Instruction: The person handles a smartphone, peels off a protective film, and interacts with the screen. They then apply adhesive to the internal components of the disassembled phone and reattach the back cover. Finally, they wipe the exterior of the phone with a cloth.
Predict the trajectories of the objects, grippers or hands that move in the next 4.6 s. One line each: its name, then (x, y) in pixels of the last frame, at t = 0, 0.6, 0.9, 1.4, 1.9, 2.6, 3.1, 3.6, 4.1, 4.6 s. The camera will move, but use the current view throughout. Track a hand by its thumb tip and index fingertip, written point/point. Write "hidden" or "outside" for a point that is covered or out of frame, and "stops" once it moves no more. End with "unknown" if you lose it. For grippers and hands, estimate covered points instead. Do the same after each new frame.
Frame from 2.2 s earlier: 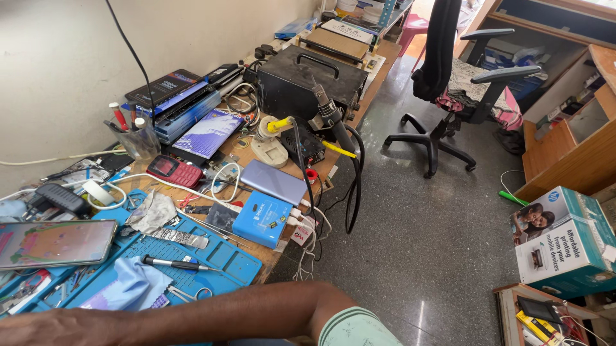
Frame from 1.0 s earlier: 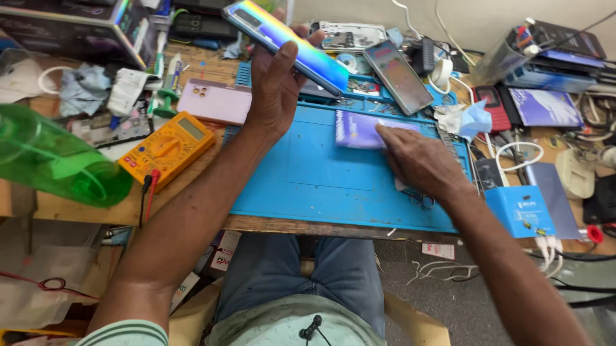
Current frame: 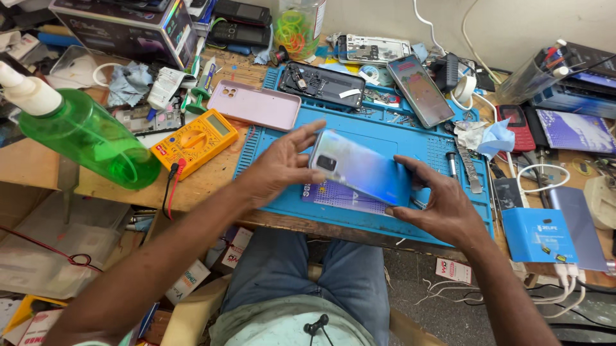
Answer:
smartphone body with exposed internals: (360, 173) (355, 184) (346, 179) stops
iridescent blue phone back cover: (361, 167) (358, 177) (367, 147) (282, 115) stops
white and black glue tube: hidden hidden hidden hidden hidden hidden (330, 229) (316, 243) (319, 252) (335, 232)
small blue glue cap: hidden hidden hidden hidden hidden hidden hidden hidden (289, 266) (299, 227)
left hand: (327, 180)/(329, 127) (311, 195)/(318, 150) (301, 189)/(303, 146) (40, 162)/outside (193, 70)/(198, 51) (172, 65)/(178, 68) (308, 221)/(317, 192) (316, 263)/(313, 223) (310, 268)/(317, 219) (301, 234)/(300, 224)
right hand: (390, 217)/(399, 159) (385, 212)/(388, 164) (405, 185)/(407, 142) (322, 130)/(326, 93) (396, 147)/(407, 140) (407, 186)/(415, 172) (344, 242)/(341, 208) (335, 231)/(339, 217) (331, 267)/(333, 232) (343, 251)/(344, 230)

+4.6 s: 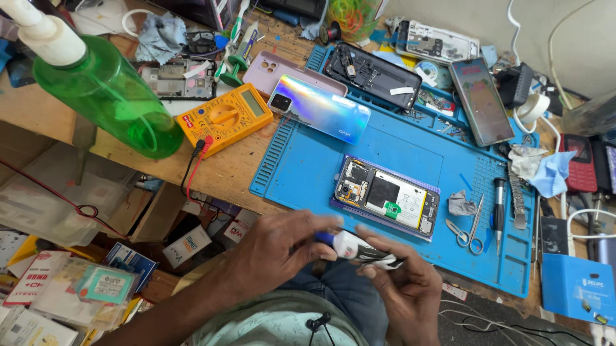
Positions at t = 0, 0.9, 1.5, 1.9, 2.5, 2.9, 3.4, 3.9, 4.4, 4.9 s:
smartphone body with exposed internals: (387, 197) (377, 185) (373, 182) (396, 202) stops
white and black glue tube: (364, 251) (391, 160) (395, 158) (507, 195) (563, 270) (539, 259) (438, 238) (459, 208) (460, 206) (428, 199)
small blue glue cap: (325, 237) hidden hidden hidden (305, 149) (305, 149) (305, 149) hidden hidden hidden
small crumpled grey rag: (461, 204) (461, 204) (461, 204) (461, 204) (508, 208) (498, 216) (402, 202) (323, 132) (356, 161) (326, 146)
left hand: (328, 249)/(328, 237) (341, 213)/(348, 125) (341, 191)/(346, 125) (370, 182)/(374, 173) (503, 202)/(508, 203) (489, 214)/(492, 208) (387, 199)/(387, 196) (326, 129)/(320, 126) (351, 156)/(357, 155) (325, 137)/(323, 133)
right hand: (367, 270)/(372, 247) (387, 163)/(393, 151) (389, 162)/(395, 149) (514, 203)/(518, 191) (571, 280)/(571, 262) (532, 264)/(555, 251) (441, 244)/(460, 227) (468, 218)/(465, 201) (463, 212)/(467, 194) (425, 202)/(432, 187)

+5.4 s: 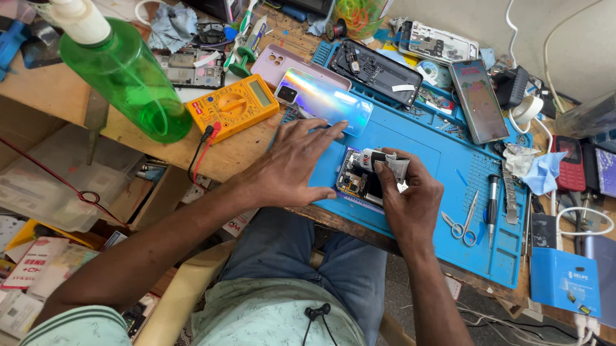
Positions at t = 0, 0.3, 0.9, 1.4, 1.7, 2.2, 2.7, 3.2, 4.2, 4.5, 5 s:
white and black glue tube: (382, 163) (378, 164) (374, 164) (371, 169) (369, 174) (363, 182) (361, 197) (362, 199) (384, 204) (389, 205) (395, 209)
right hand: (378, 166)/(385, 153) (373, 164)/(380, 151) (368, 166)/(375, 151) (366, 170)/(372, 154) (363, 176)/(369, 157) (359, 189)/(363, 167) (358, 200)/(360, 180) (359, 205)/(365, 187) (380, 205)/(387, 191) (385, 207)/(390, 195) (392, 211)/(397, 198)

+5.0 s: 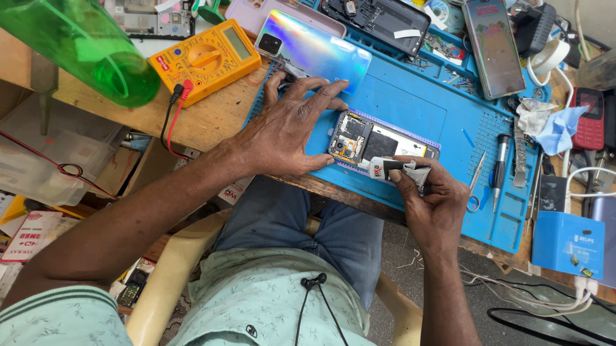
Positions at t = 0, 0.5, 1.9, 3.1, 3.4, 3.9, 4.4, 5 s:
white and black glue tube: (398, 170) (410, 178) (421, 184) (448, 195) (456, 198) (453, 190) (474, 129) (395, 110)
left hand: (325, 160)/(342, 79) (325, 160)/(343, 83) (322, 161)/(348, 86) (321, 163)/(350, 95) (321, 162)/(349, 97) (321, 162)/(347, 99) (327, 159)/(345, 84) (330, 158)/(351, 78)
right hand: (394, 173)/(401, 158) (407, 179)/(413, 166) (419, 186)/(425, 173) (444, 198)/(448, 183) (453, 201)/(457, 188) (449, 194)/(448, 182) (460, 123)/(469, 103) (391, 116)/(395, 99)

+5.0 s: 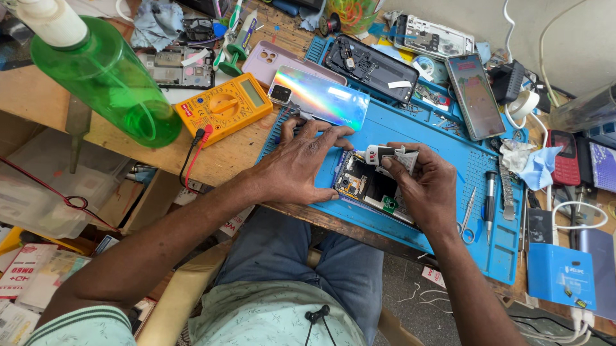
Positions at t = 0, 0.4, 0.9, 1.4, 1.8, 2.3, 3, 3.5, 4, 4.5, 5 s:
smartphone body with exposed internals: (377, 186) (376, 187) (376, 188) (379, 188) (383, 192) (387, 193) (391, 195) (387, 191) (379, 190) (382, 187) (391, 191)
white and black glue tube: (390, 157) (388, 159) (393, 165) (406, 172) (422, 181) (442, 192) (469, 210) (452, 225) (444, 244) (468, 248) (483, 267)
small crumpled grey rag: (302, 115) (302, 115) (302, 115) (302, 115) (302, 115) (302, 115) (302, 115) (302, 115) (302, 115) (302, 115) (314, 135)
left hand: (333, 199)/(350, 130) (333, 200)/(349, 131) (331, 200)/(349, 133) (330, 198)/(349, 135) (331, 197)/(349, 136) (329, 199)/(348, 137) (329, 201)/(350, 139) (333, 199)/(352, 144) (330, 197)/(349, 144) (332, 194)/(351, 138) (306, 139)/(313, 121)
right hand: (386, 162)/(389, 148) (384, 162)/(389, 148) (388, 171)/(390, 153) (401, 176)/(404, 160) (417, 185)/(420, 169) (436, 197)/(441, 182) (462, 214)/(471, 198) (457, 235)/(460, 218) (452, 254)/(449, 234) (466, 249)/(474, 238) (487, 265)/(486, 258)

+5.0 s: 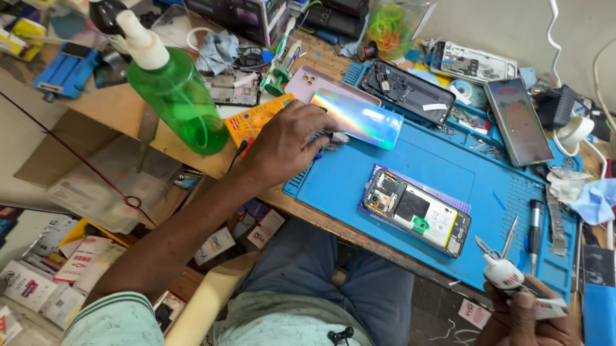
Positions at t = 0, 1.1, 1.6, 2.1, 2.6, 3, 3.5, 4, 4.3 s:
white and black glue tube: (520, 286) (441, 295) (476, 244) (472, 238) (428, 177) (427, 179) (479, 219) (554, 261) (507, 244)
small blue glue cap: (317, 155) (317, 155) (317, 155) (317, 137) (337, 147) (336, 144) (347, 156) (312, 148) (328, 163)
small crumpled grey rag: (337, 139) (347, 201) (289, 109) (286, 109) stops
left hand: (328, 144)/(336, 126) (330, 199)/(338, 196) (281, 106)/(290, 84) (301, 138)/(306, 131) (329, 154)/(328, 145) (329, 153)/(328, 144) (330, 165)/(332, 156) (289, 155)/(290, 143) (306, 168)/(307, 156)
right hand: (524, 284)/(523, 277) (433, 296)/(458, 279) (471, 249)/(483, 237) (463, 241)/(478, 227) (423, 179)/(434, 168) (423, 180)/(434, 170) (482, 225)/(483, 207) (555, 279)/(559, 249) (509, 252)/(518, 236)

